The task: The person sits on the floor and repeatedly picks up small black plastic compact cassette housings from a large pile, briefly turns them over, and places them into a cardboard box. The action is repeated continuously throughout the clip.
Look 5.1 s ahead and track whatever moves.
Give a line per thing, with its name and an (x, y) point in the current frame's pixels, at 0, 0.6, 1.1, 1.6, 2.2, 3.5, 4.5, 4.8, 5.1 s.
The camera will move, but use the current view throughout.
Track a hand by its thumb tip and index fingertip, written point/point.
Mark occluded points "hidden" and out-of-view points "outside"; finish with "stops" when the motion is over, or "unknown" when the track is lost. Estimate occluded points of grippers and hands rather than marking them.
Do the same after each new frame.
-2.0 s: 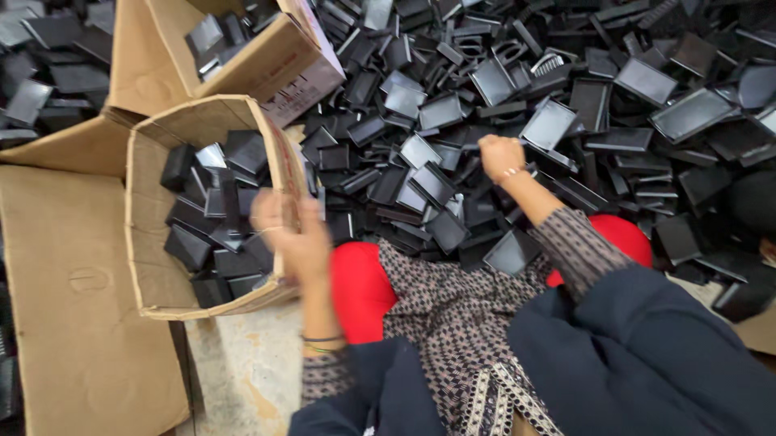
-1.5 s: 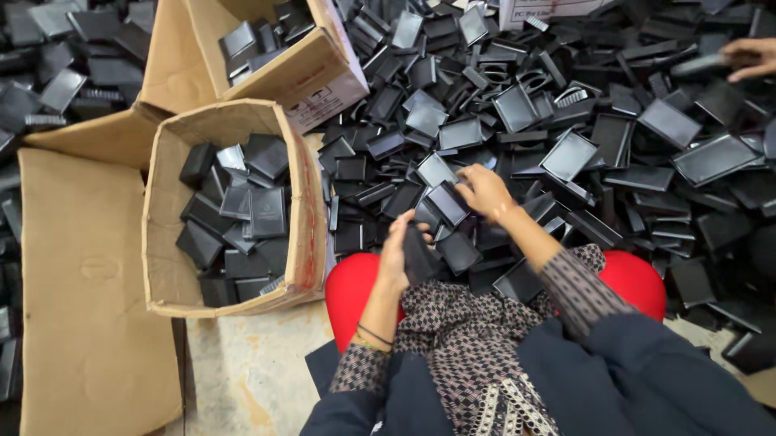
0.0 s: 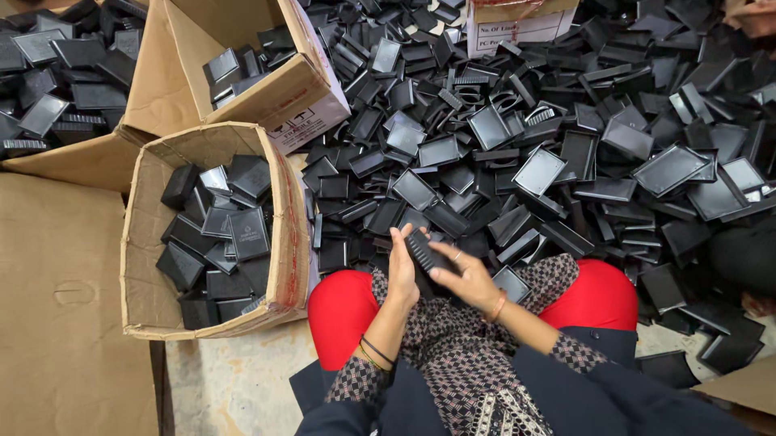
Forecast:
black plastic cassette housing: (420, 262) (429, 273) (425, 265) (428, 277) (409, 269) (250, 235) (232, 225) stops
ribbed black housing half: (421, 251) (434, 265) (427, 261) (430, 267) (444, 241) hidden hidden hidden hidden
left hand: (391, 232)/(415, 224) (390, 236)/(425, 235) (392, 238)/(405, 242) (400, 246)/(409, 254) (379, 242)/(405, 229) (238, 220)/(216, 241) (389, 192)/(402, 190) (387, 193)/(406, 195) (396, 189)/(419, 193)
right hand: (432, 272)/(431, 241) (434, 292)/(433, 259) (431, 289)/(441, 259) (435, 291)/(440, 264) (445, 268)/(447, 242) (435, 232)/(443, 221) (422, 103)/(443, 94) (450, 148)/(449, 131) (499, 184)/(487, 160)

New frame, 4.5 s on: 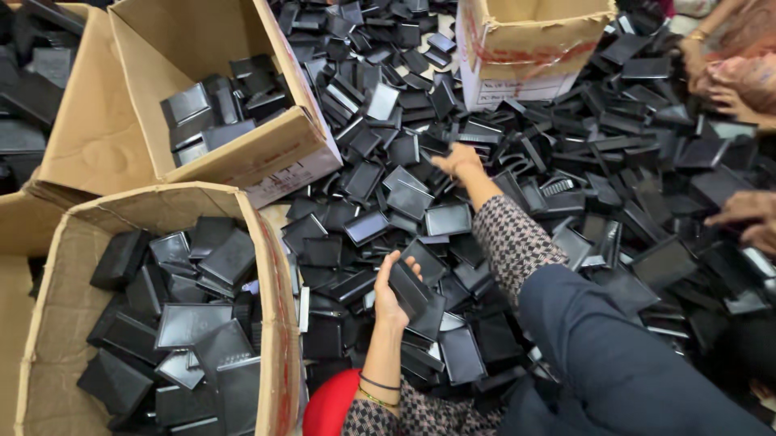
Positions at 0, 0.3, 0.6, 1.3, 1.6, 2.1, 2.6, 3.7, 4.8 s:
black plastic cassette housing: (409, 288) (414, 288) (422, 292) (438, 285) (431, 296) (426, 285) (221, 229) (203, 224) (203, 224)
black plastic cassette housing: hidden hidden hidden hidden hidden hidden hidden (434, 320) (409, 301)
left hand: (385, 257)/(398, 253) (383, 259)/(403, 260) (395, 257)/(421, 261) (404, 257)/(429, 249) (393, 267)/(426, 266) (345, 266)/(383, 253) (353, 260)/(381, 257) (427, 303)/(425, 280) (409, 276)/(413, 260)
right hand: (424, 158)/(445, 149) (456, 211)/(453, 192) (522, 264)/(511, 239) (443, 303)/(447, 276) (438, 331)/(439, 292) (434, 314)/(443, 288) (444, 254)/(464, 254) (477, 160)/(479, 122) (493, 235)/(492, 180)

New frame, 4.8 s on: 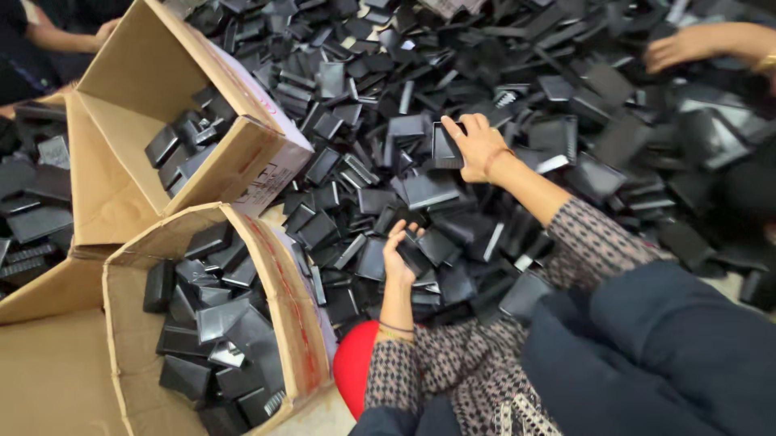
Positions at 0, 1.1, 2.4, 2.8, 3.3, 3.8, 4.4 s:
black plastic cassette housing: (412, 252) (460, 320) (233, 316) (186, 353) stops
black plastic cassette housing: hidden hidden (473, 253) (439, 337) (389, 336) (440, 305) (417, 324)
left hand: (401, 229)/(403, 214) (431, 293)/(454, 291) (235, 327)/(199, 345) (406, 332)/(416, 295) (331, 343)/(363, 308) (386, 305)/(410, 275) (413, 320)/(393, 292)
right hand: (464, 167)/(446, 116) (482, 353)/(477, 327) (480, 272)/(468, 230) (451, 302)/(455, 303) (456, 266)/(459, 233) (449, 339)/(440, 304) (442, 331)/(432, 320)

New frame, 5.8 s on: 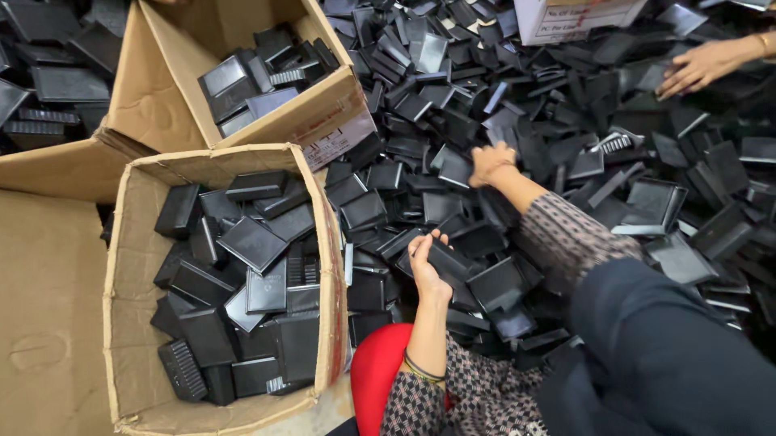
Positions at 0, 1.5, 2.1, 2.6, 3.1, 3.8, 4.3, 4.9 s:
black plastic cassette housing: (446, 260) (455, 263) (431, 248) (213, 191) stops
black plastic cassette housing: hidden hidden hidden hidden (473, 241) (425, 260) (457, 272) (448, 256)
left hand: (428, 239)/(423, 239) (409, 238)/(442, 236) (372, 244)/(402, 224) (404, 224)/(424, 230) (504, 267)/(450, 218) (363, 243)/(408, 235) (416, 230)/(452, 238) (426, 219)/(440, 221)
right hand: (474, 186)/(475, 153) (469, 307)/(468, 262) (423, 287)/(431, 251) (507, 193)/(522, 177) (503, 237)/(499, 234) (482, 195)/(483, 177) (511, 187)/(515, 180) (535, 229)/(537, 192)

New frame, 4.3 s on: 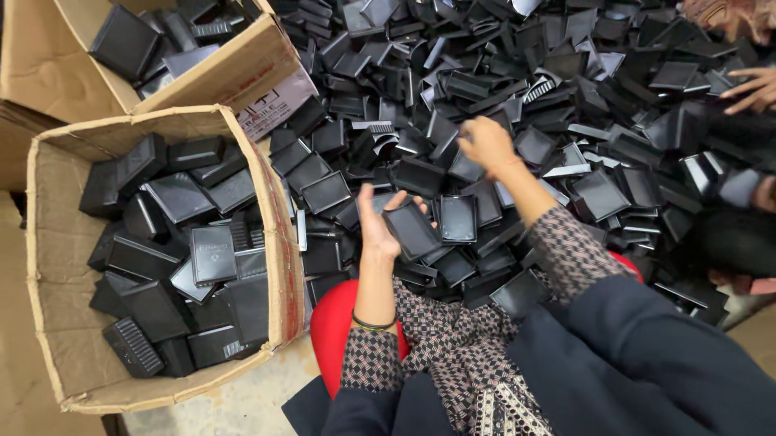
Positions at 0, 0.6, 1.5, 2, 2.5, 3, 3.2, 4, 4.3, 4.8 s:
black plastic cassette housing: (411, 229) (402, 215) (403, 205) (234, 175) (231, 207) stops
black plastic cassette housing: hidden hidden hidden hidden hidden (412, 137) (437, 173) (403, 198) (408, 203) (420, 208)
left hand: (365, 189)/(401, 194) (374, 178)/(389, 180) (355, 188)/(391, 190) (346, 189)/(338, 178) (352, 182)/(375, 182) (373, 179)/(376, 176) (401, 178)/(405, 170) (366, 178)/(390, 174) (390, 179)/(393, 174) (406, 184)/(410, 191)
right hand: (451, 139)/(455, 132) (481, 180)/(480, 145) (418, 227)/(421, 207) (284, 200)/(265, 160) (386, 151)/(363, 131) (418, 134)/(421, 124) (448, 181)/(444, 174) (448, 186)/(432, 194) (472, 182)/(474, 174) (426, 201)/(433, 180)

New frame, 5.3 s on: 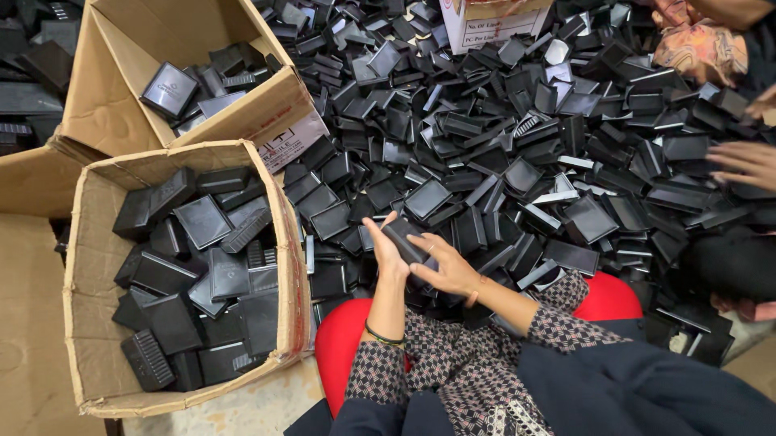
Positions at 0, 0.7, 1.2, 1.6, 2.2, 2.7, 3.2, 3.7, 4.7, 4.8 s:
black plastic cassette housing: (406, 241) (387, 210) (227, 195) stops
black plastic cassette housing: hidden hidden hidden hidden (389, 237) (409, 252) (398, 225) (389, 245) (135, 206) (135, 206)
left hand: (363, 220)/(395, 211) (328, 224)/(357, 210) (341, 219)/(365, 210) (377, 210)/(390, 215) (373, 219)/(368, 210) (384, 210)/(413, 217) (369, 214)/(383, 203) (347, 226)/(380, 223) (347, 219)/(372, 214) (360, 215)/(384, 215)
right hand: (413, 272)/(411, 238) (378, 234)/(373, 215) (406, 210)/(419, 181) (448, 205)/(448, 194) (388, 186)/(388, 165) (432, 191)/(425, 151) (412, 247)/(413, 221) (407, 273)/(405, 238) (415, 235)/(436, 215) (426, 227)/(438, 225)

